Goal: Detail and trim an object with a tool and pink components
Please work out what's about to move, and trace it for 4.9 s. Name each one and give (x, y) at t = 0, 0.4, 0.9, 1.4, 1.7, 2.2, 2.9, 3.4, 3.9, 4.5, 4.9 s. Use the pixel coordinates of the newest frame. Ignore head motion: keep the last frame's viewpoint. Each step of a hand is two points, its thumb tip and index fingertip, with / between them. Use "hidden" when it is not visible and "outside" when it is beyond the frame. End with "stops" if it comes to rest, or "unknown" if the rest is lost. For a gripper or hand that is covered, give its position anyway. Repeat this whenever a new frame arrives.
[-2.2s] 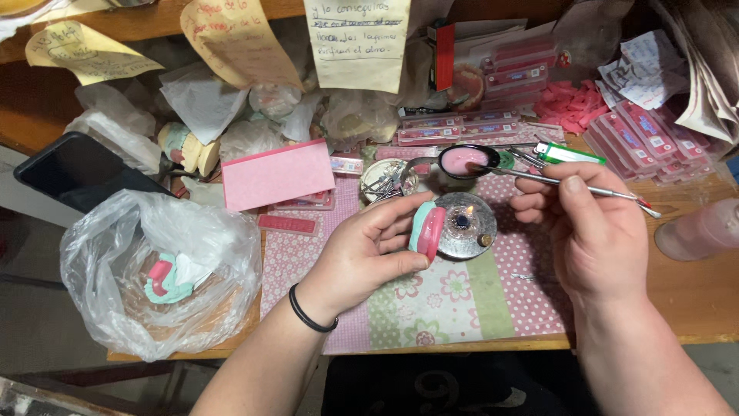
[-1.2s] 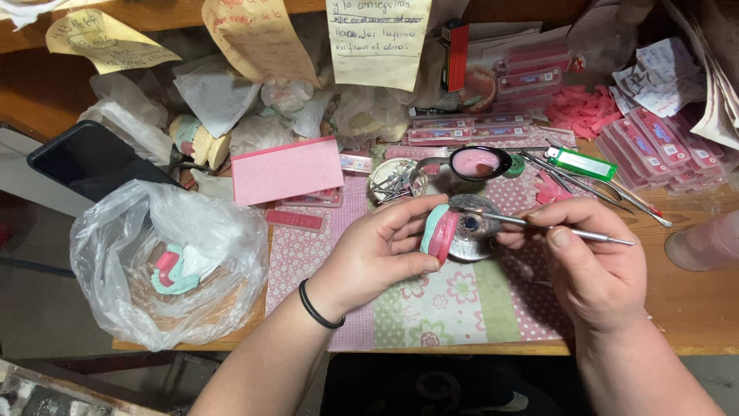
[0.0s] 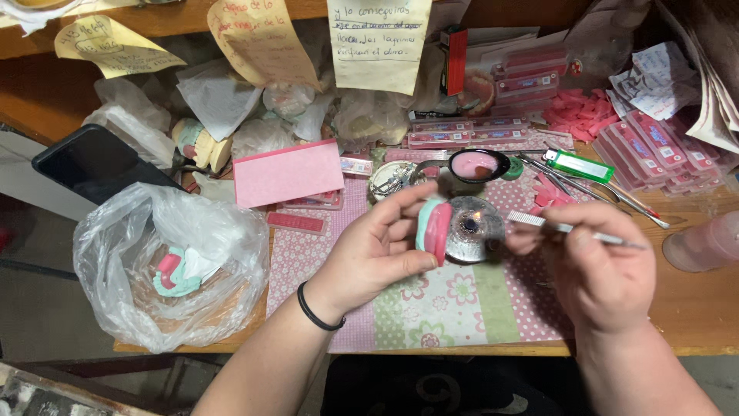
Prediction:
metal wax spatula: (560, 226) (556, 191) (549, 221) (526, 242) (524, 254) (531, 240) (558, 193) (555, 197) (526, 250) (527, 251) (532, 259)
right hand: (571, 235)/(552, 215) (565, 189)/(546, 179) (561, 226)/(540, 208) (534, 255)/(513, 237) (535, 264)/(513, 250) (544, 252)/(524, 231) (570, 193)/(551, 181) (565, 198)/(545, 184) (536, 266)/(514, 249) (538, 267)/(516, 246) (543, 273)/(521, 256)

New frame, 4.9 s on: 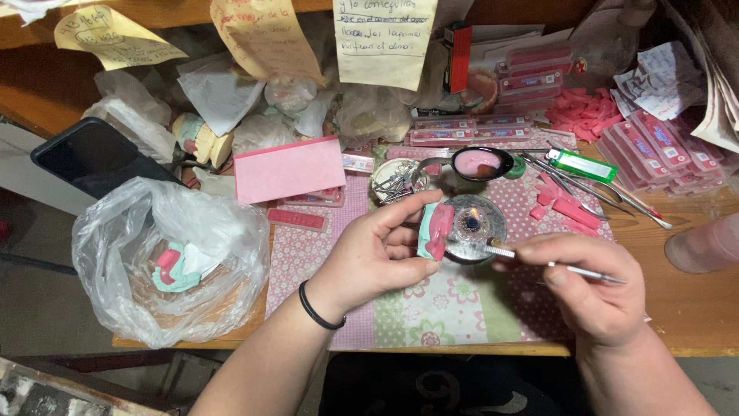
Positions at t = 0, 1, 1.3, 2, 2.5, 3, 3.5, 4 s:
teal dental cast with pink wax rim: (435, 231) (431, 229) (431, 229) (430, 230) (441, 250) stops
metal wax spatula: (537, 261) (518, 258) (520, 254) (523, 255) (559, 256) (543, 263) (550, 264) (543, 267)
left hand: (434, 269)/(440, 196) (431, 260)/(437, 200) (431, 260)/(437, 201) (430, 259)/(436, 201) (433, 281)/(456, 221) stops
right hand: (547, 275)/(525, 257) (529, 271)/(507, 255) (529, 269)/(508, 250) (533, 271)/(513, 251) (575, 262)/(548, 248) (557, 270)/(532, 260) (568, 271)/(548, 259) (556, 275)/(539, 263)

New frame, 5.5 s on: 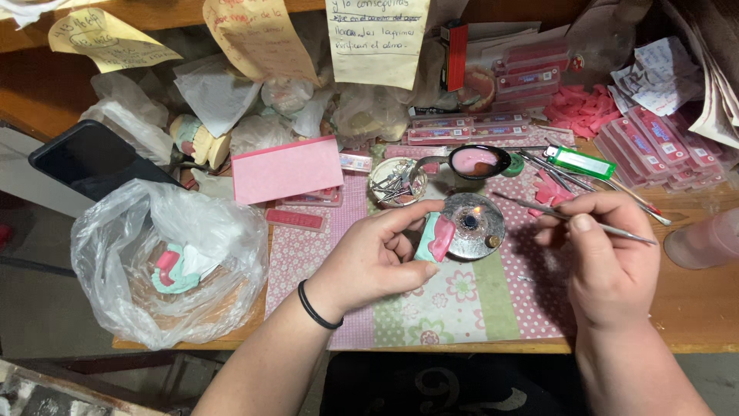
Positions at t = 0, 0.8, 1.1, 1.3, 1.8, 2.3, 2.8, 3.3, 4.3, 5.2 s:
teal dental cast with pink wax rim: (435, 237) (434, 235) (433, 234) (434, 234) (426, 225) (419, 220) (415, 217) (413, 213) (414, 216) (407, 241)
metal wax spatula: (574, 218) (514, 275) (523, 263) (529, 265) (595, 200) (612, 195) (552, 233) (563, 242) stops
flat metal scalpel: (529, 278) (529, 278) (529, 278) (529, 278) (529, 278) (529, 278) (529, 278) (529, 278) (529, 278) (555, 284)
left hand: (432, 271)/(445, 207) (433, 270)/(438, 207) (431, 267)/(438, 206) (431, 268)/(438, 207) (419, 245)/(432, 191) (428, 266)/(430, 183) (417, 257)/(427, 187) (412, 252)/(427, 202) (413, 252)/(428, 197) (428, 279)/(408, 202)
right hand: (575, 216)/(569, 211) (526, 286)/(506, 276) (538, 275)/(519, 260) (537, 278)/(518, 264) (574, 201)/(566, 192) (574, 265)/(571, 194) (558, 248)/(543, 233) (600, 229)/(581, 244) (601, 216)/(604, 186) (581, 299)/(577, 296)

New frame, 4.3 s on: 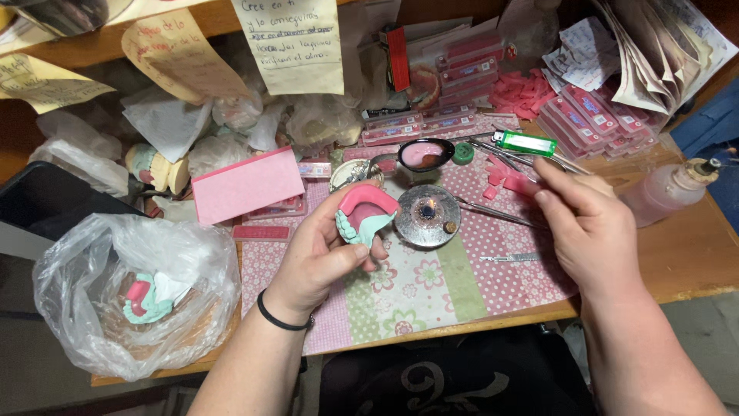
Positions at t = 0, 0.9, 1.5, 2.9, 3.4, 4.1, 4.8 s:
teal dental cast with pink wax rim: (366, 215) (361, 239) (377, 253) (374, 266) (374, 266) (369, 255) (362, 251)
flat metal scalpel: (512, 258) (513, 264) (415, 244) (409, 263) (409, 268) (399, 271) (468, 243)
left hand: (368, 249)/(378, 195) (383, 272)/(359, 202) (393, 286)/(387, 228) (391, 299)/(379, 248) (391, 298)/(379, 248) (389, 282)/(371, 239) (382, 282)/(364, 234)
right hand: (541, 192)/(540, 164) (538, 271)/(534, 269) (407, 298)/(447, 271) (403, 298)/(444, 275) (404, 297)/(439, 278) (391, 281)/(440, 274) (490, 231)/(529, 242)

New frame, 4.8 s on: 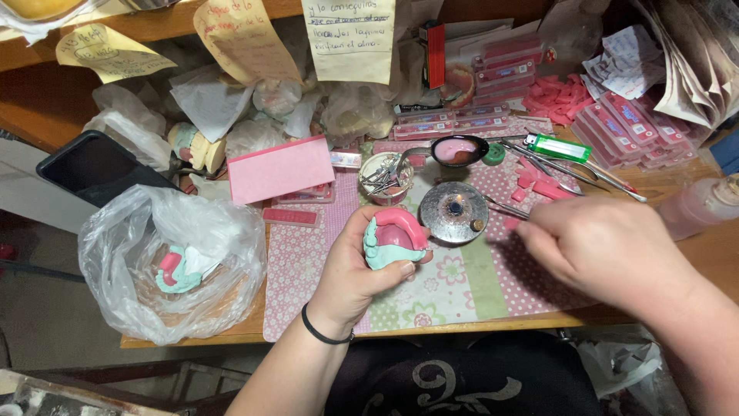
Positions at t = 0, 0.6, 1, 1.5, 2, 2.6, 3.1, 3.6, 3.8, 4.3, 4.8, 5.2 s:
teal dental cast with pink wax rim: (395, 238) (398, 242) (399, 243) (403, 243) (399, 240) (409, 247) (411, 245) (357, 214) (346, 214) (383, 225) (387, 230) (404, 245)
flat metal scalpel: (502, 237) (548, 223) (532, 182) (511, 126) (536, 208) (473, 265) (472, 261) (421, 281) (398, 290) (465, 268) (529, 248) (471, 246)
small pink wax offcut: (512, 223) (512, 241) (500, 198) (485, 139) hidden hidden hidden hidden hidden hidden hidden hidden
left hand: (413, 268)/(397, 222) (417, 270)/(401, 226) (423, 271)/(403, 224) (421, 270)/(404, 217) (421, 263)/(403, 214) (427, 274)/(414, 215) (426, 274)/(409, 208) (382, 228)/(372, 207) (371, 227)/(353, 200) (404, 247)/(372, 192) (406, 253)/(387, 192) (420, 269)/(410, 208)
right hand: (521, 229)/(560, 243) (531, 240)/(568, 240) (540, 230)/(533, 219) (492, 139)/(494, 130) (493, 210)/(501, 212) (433, 276)/(434, 254) (435, 270)/(434, 251) (441, 306)/(432, 320) (397, 306)/(409, 340) (560, 280)/(554, 296) (490, 258)/(508, 262) (428, 261)/(423, 226)

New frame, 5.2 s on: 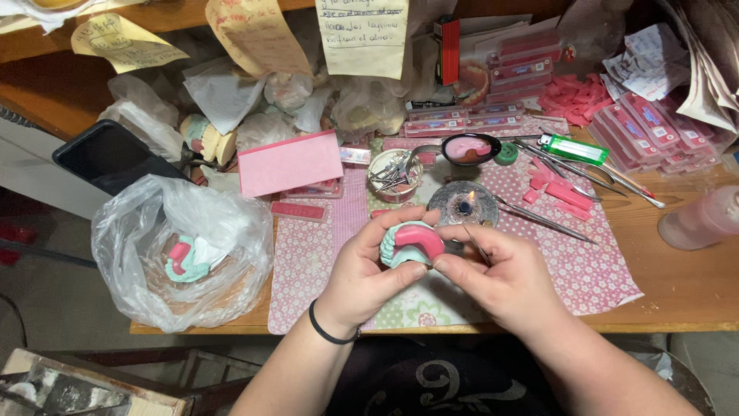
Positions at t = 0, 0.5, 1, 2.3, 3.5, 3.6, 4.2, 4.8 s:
teal dental cast with pink wax rim: (411, 245) (416, 254) (423, 247) (396, 241) stops
flat metal scalpel: (479, 248) (487, 258) (474, 249) (559, 265) (464, 292) stops
left hand: (426, 269)/(418, 208) (420, 262)/(433, 226) (431, 278)/(424, 205) (400, 235)/(411, 215) (400, 239)/(410, 220) (400, 238)/(410, 220) (401, 235)/(410, 214) (397, 236)/(409, 213)
right hand: (434, 262)/(431, 226) (440, 271)/(438, 234) (451, 254)/(430, 256) (535, 283)/(531, 243) (443, 291)/(457, 284) (444, 289)/(457, 282) (445, 274)/(456, 273) (443, 277)/(454, 272)

